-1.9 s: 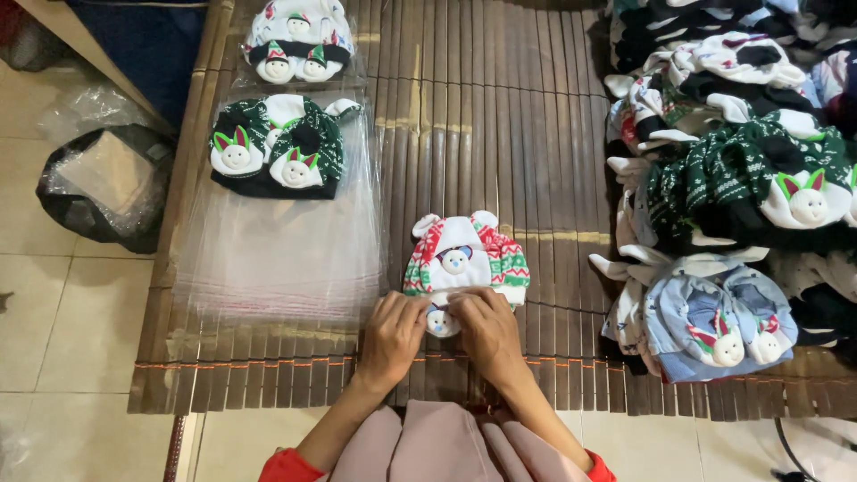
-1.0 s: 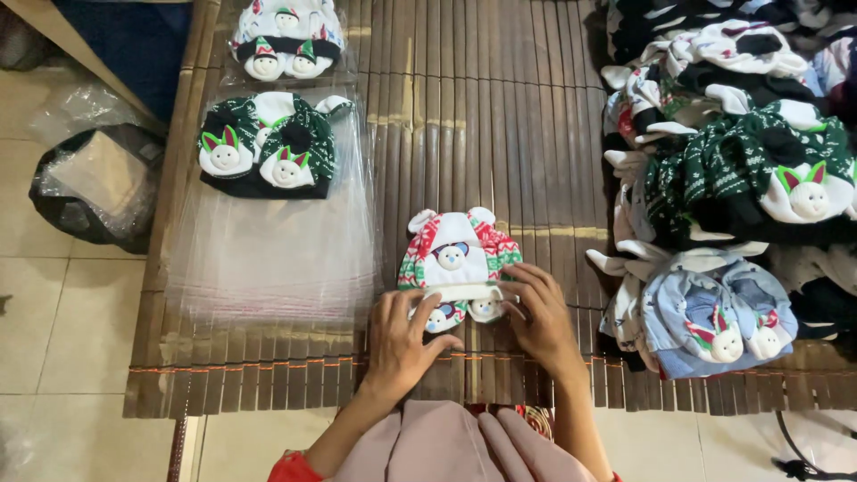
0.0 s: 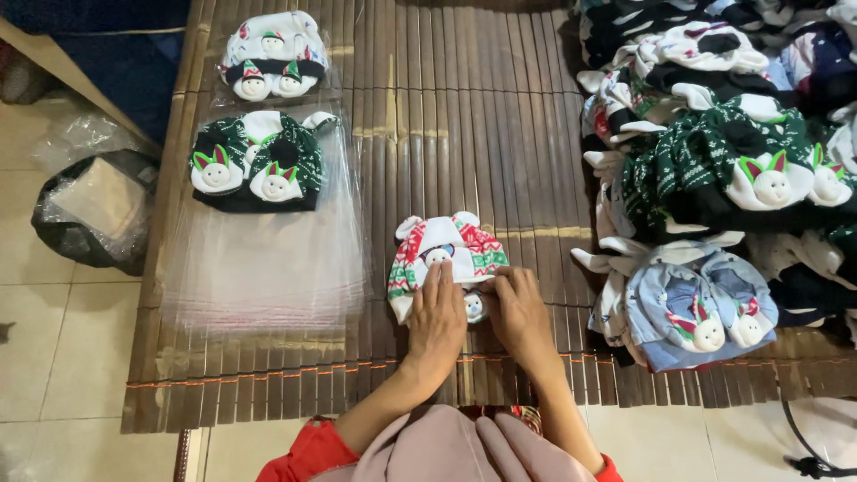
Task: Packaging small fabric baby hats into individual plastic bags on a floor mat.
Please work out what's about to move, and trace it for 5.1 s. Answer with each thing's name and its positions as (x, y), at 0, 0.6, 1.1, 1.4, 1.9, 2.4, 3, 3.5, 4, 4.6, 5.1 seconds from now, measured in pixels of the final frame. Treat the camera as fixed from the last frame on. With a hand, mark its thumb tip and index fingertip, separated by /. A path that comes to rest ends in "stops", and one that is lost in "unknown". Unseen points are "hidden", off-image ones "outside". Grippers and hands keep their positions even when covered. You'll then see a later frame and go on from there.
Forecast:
red, green and white baby hat with matching booties: (446, 265) (449, 267) (445, 269) (445, 274) (496, 280) (499, 283) stops
clear plastic bag: hidden hidden hidden hidden hidden (276, 267) (283, 260) (299, 263) (301, 260) (435, 268) (458, 254)
left hand: (455, 294)/(455, 283) (469, 303)/(467, 305) (461, 301)/(466, 300) (446, 305)/(439, 275) (467, 331)/(459, 288) (304, 285)/(295, 286) (308, 271)/(301, 279) (245, 266)/(244, 250) (240, 207)/(230, 210) (245, 199)/(202, 198) (465, 315)/(461, 266)
right hand: (484, 297)/(487, 293) (493, 304)/(488, 306) (484, 302)/(481, 298) (501, 289)/(518, 269) (541, 289)/(563, 268) (495, 302)/(495, 282) (344, 292)/(339, 260) (378, 270)/(372, 245) (385, 272)/(377, 247) (497, 260)/(485, 239) (535, 279)/(528, 258)

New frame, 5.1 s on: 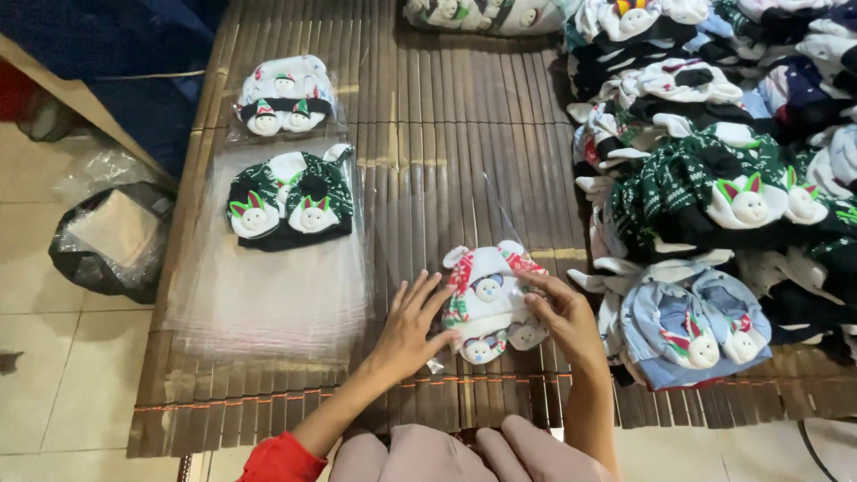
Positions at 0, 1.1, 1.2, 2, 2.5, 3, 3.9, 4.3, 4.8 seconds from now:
red, green and white baby hat with matching booties: (493, 299) (493, 299) (497, 299) (485, 288) (515, 290) (531, 301) (510, 306) (521, 314) (517, 308)
clear plastic bag: (449, 274) (445, 230) (445, 230) (445, 230) (431, 230) (442, 236) (448, 245) (465, 256) (467, 250)
left hand: (457, 336)/(453, 287) (428, 299)/(446, 286) (445, 300)/(448, 279) (474, 299)/(466, 261) (434, 293)/(456, 278) (446, 303)/(464, 285) (462, 331)/(493, 294) (444, 336)/(486, 293) (449, 350)/(495, 302)
right hand: (525, 300)/(518, 280) (551, 292)/(559, 285) (535, 307)/(564, 293) (435, 355)/(480, 302) (523, 322)/(531, 307) (536, 365)/(541, 333) (521, 357)/(520, 326) (536, 358)/(538, 332) (525, 357)/(524, 329)

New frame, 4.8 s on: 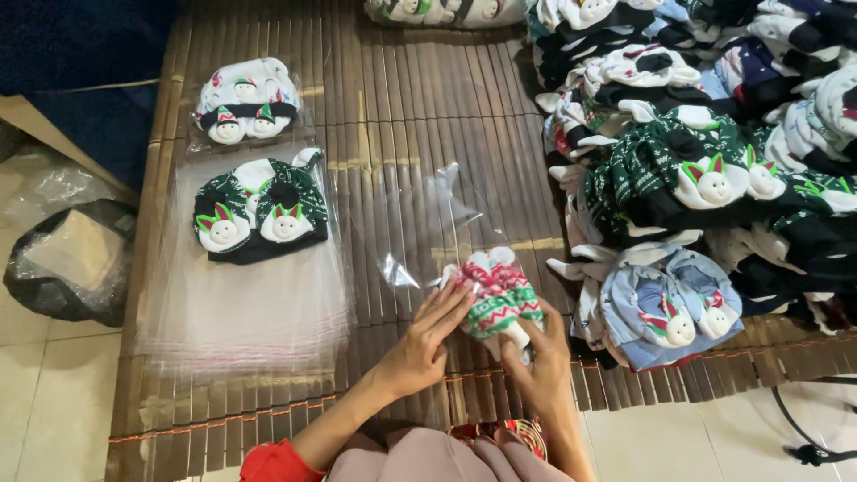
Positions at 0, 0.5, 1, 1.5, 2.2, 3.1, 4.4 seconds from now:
red, green and white baby hat with matching booties: (495, 297) (466, 290) (480, 297) (467, 289) (450, 275) (457, 264) (444, 225)
clear plastic bag: (442, 244) (432, 246) (457, 254) (453, 254) (436, 240) (453, 245) (441, 255)
left hand: (432, 345)/(473, 293) (453, 347)/(474, 303) (448, 346)/(468, 312) (446, 366)/(469, 312) (431, 337)/(381, 286) (431, 327)/(417, 302) (491, 420)/(482, 356)
right hand: (506, 346)/(504, 318) (460, 366)/(477, 306) (480, 354)/(483, 327) (448, 365)/(454, 320) (498, 305)/(513, 253) (512, 324)/(518, 309) (439, 301)/(426, 264)

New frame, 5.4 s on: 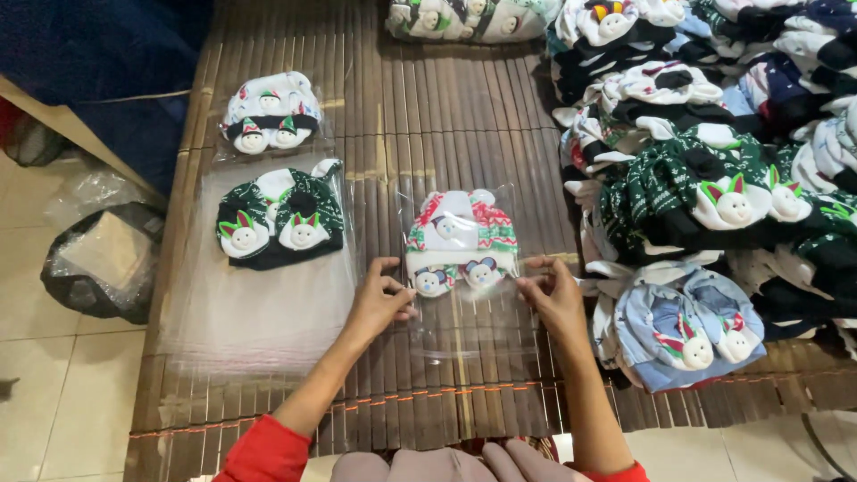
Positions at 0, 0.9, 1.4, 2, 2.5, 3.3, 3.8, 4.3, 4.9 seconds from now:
red, green and white baby hat with matching booties: (461, 242) (467, 250) (473, 263) (352, 170) (291, 113) (289, 120) (292, 132) (292, 138) (275, 102)
clear plastic bag: (462, 270) (467, 252) (473, 265) (356, 168) (292, 113) (290, 120) (292, 132) (292, 136) (278, 100)
bagged white baby hat set with black brim: (270, 114) (270, 114) (270, 114) (270, 114) (270, 114) (261, 148) (259, 164) (254, 173) (220, 152)
left hand: (412, 294)/(394, 267) (416, 298)/(405, 267) (423, 282)/(380, 256) (293, 221)/(271, 184) (245, 137)/(220, 118) (235, 117)/(229, 141) (242, 135)/(233, 152) (238, 143)/(235, 156) (221, 116)/(206, 128)
right hand: (519, 285)/(531, 268) (526, 298)/(535, 277) (524, 282)/(542, 274) (382, 199)/(404, 165) (312, 117)/(332, 99) (307, 120)/(336, 114) (317, 139)/(332, 131) (312, 140)/(323, 133) (293, 122)/(310, 97)

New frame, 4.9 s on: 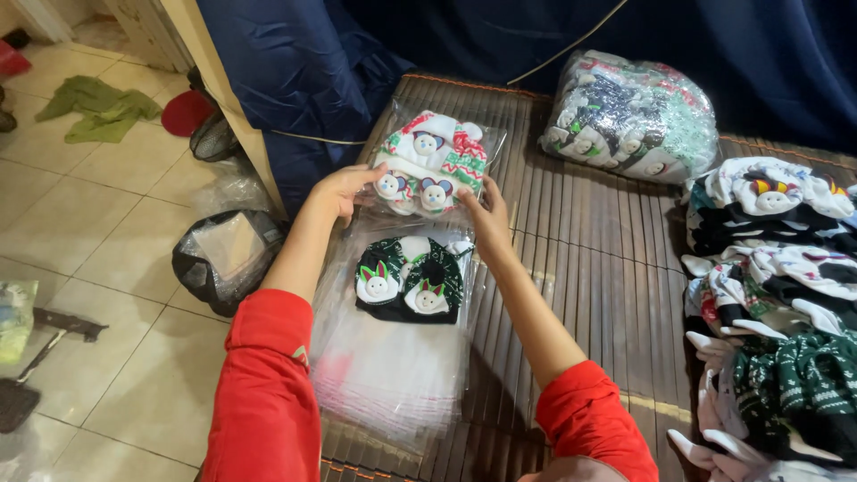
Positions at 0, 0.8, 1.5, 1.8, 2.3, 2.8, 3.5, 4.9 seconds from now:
red, green and white baby hat with matching booties: (428, 162) (419, 196) stops
clear plastic bag: (431, 161) (421, 195) stops
bagged white baby hat set with black brim: (415, 204) (409, 233) hidden hidden hidden hidden hidden hidden
dark green patterned baby hat: (410, 278) (410, 278) (408, 267) (422, 266) (534, 302) (583, 333) (599, 375) (609, 378)
green baby bootie with bunny face: (376, 280) (376, 280) (376, 280) (390, 273) (506, 306) (562, 337) (583, 384) hidden
green baby bootie with bunny face: (427, 293) (427, 293) (425, 270) (465, 289) (536, 321) (613, 357) (639, 403) (653, 429)
left hand: (392, 164)/(368, 166) (381, 198)/(371, 197) (379, 324)/(375, 296) (397, 334)/(385, 307) (399, 330)/(385, 297) (467, 362)/(459, 329) (559, 382)/(549, 320) (609, 382)/(603, 376)
right hand: (455, 188)/(472, 171) (443, 228)/(458, 213) (403, 286)/(384, 268) (419, 292)/(400, 274) (541, 336)/(517, 310) (603, 374)/(603, 339) (635, 396)/(655, 371) (620, 431)/(611, 407)

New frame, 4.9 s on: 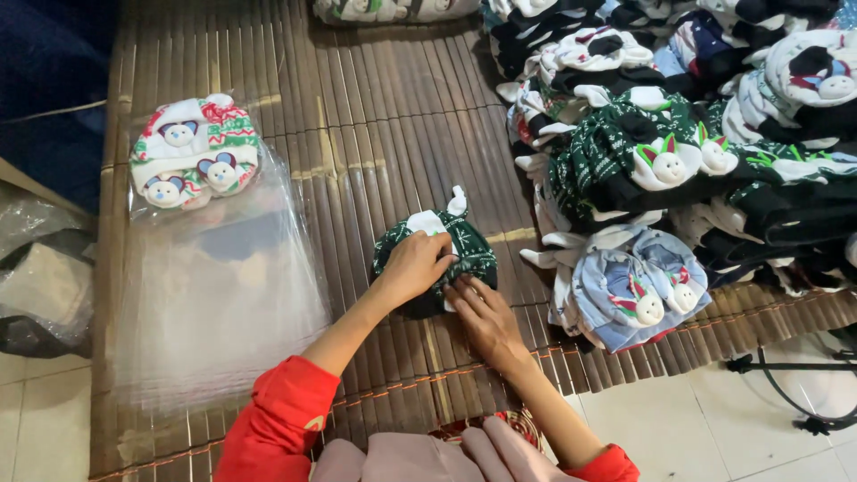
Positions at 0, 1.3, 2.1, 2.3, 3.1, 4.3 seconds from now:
green baby bootie with bunny face: hidden hidden (471, 288) (434, 287) hidden (426, 318)
left hand: (449, 261)/(444, 258) (414, 311)/(405, 262) (402, 308)/(423, 289) (403, 310)/(424, 293) (420, 315)/(438, 303) (413, 313)/(425, 308)
right hand: (454, 303)/(440, 287) (412, 300)/(393, 276) (465, 311)/(471, 293) (429, 329)/(417, 312) (430, 330)/(424, 320) (434, 329)/(432, 318)

